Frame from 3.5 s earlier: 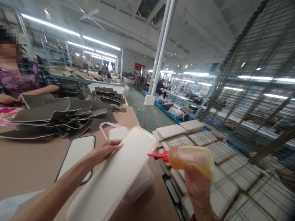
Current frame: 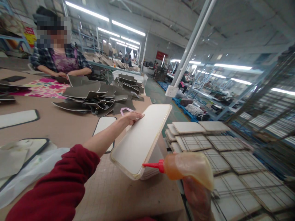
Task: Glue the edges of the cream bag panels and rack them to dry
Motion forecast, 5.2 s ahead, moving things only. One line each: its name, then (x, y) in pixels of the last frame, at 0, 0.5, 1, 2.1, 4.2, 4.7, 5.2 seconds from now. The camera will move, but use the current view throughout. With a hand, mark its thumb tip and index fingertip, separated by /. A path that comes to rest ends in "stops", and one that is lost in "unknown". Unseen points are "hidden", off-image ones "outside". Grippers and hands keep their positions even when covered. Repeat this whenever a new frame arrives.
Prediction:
glue bottle with red nozzle: hidden hidden (189, 134) (172, 159) hidden hidden outside
cream bag panel: (142, 138) (141, 135) (141, 151) (146, 145) (204, 162) (206, 167) (206, 164)
left hand: (149, 116)/(144, 116) (147, 114)/(141, 114) (152, 127)/(149, 127) (147, 126)/(150, 122) (208, 150)/(206, 143) (206, 151)/(210, 154) (183, 155)/(174, 147)

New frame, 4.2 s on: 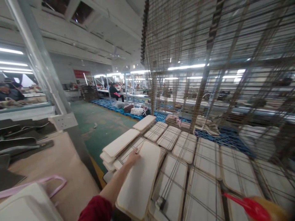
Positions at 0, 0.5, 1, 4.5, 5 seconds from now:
cream bag panel: (25, 207) (25, 207) (25, 207) (25, 207) outside
left hand: (139, 159)/(138, 149) (142, 159)/(145, 158) (114, 196)/(103, 194) (92, 209)/(90, 193) outside

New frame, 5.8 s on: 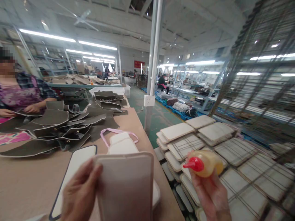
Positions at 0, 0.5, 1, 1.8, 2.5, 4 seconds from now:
glue bottle with red nozzle: (204, 164) (201, 164) (190, 160) (198, 147) (207, 201) (213, 199)
cream bag panel: (125, 190) outside (145, 211) (91, 220) outside outside
left hand: (107, 165)/(104, 163) (130, 167)/(130, 172) (138, 169)/(141, 179) (134, 200)/(126, 207) unknown
right hand: (213, 164)/(203, 154) (208, 162)/(202, 155) (195, 161)/(192, 152) (202, 157)/(199, 131) outside/(198, 159) outside/(209, 160)

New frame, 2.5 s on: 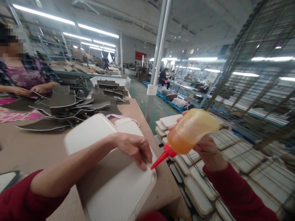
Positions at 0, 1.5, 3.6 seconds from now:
glue bottle with red nozzle: (190, 132) (194, 134) (190, 146)
cream bag panel: (110, 172) (104, 169) (102, 163)
left hand: (153, 182)/(140, 169) (145, 152)/(140, 155) (134, 133)/(128, 137)
right hand: (194, 138)/(188, 115) (197, 139)/(195, 117) (189, 149)/(189, 126)

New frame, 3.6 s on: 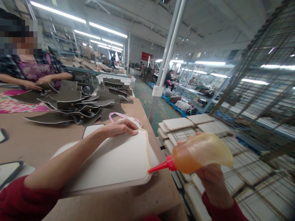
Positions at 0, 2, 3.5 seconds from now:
glue bottle with red nozzle: (199, 153) (190, 137) (182, 147)
cream bag panel: (106, 163) (121, 163) (123, 159)
left hand: (139, 134)/(132, 137) (134, 123)/(129, 123) (132, 114)/(128, 116)
right hand: (200, 158)/(198, 132) (188, 140)/(193, 131) (183, 152)/(182, 129)

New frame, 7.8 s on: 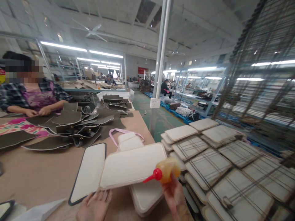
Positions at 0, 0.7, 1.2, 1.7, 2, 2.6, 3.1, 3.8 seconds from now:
glue bottle with red nozzle: (167, 170) (169, 176) (191, 164) (186, 168) (178, 170) (192, 163) (199, 137) (197, 140)
cream bag panel: (134, 166) (137, 169) (134, 187) (135, 189) (135, 188) (130, 183) (117, 184) (108, 185)
left hand: (95, 192)/(99, 185) (139, 160)/(141, 153) (142, 168)/(145, 162) (144, 170)/(146, 161) (143, 168)/(145, 163) (137, 166)/(140, 156) (123, 164)/(125, 155) (119, 164)/(132, 159)
right hand: (173, 172)/(167, 170) (174, 174)/(167, 172) (191, 162)/(196, 156) (182, 167)/(197, 160) (175, 171)/(189, 161) (191, 162)/(194, 155) (201, 141)/(201, 129) (200, 147)/(198, 125)

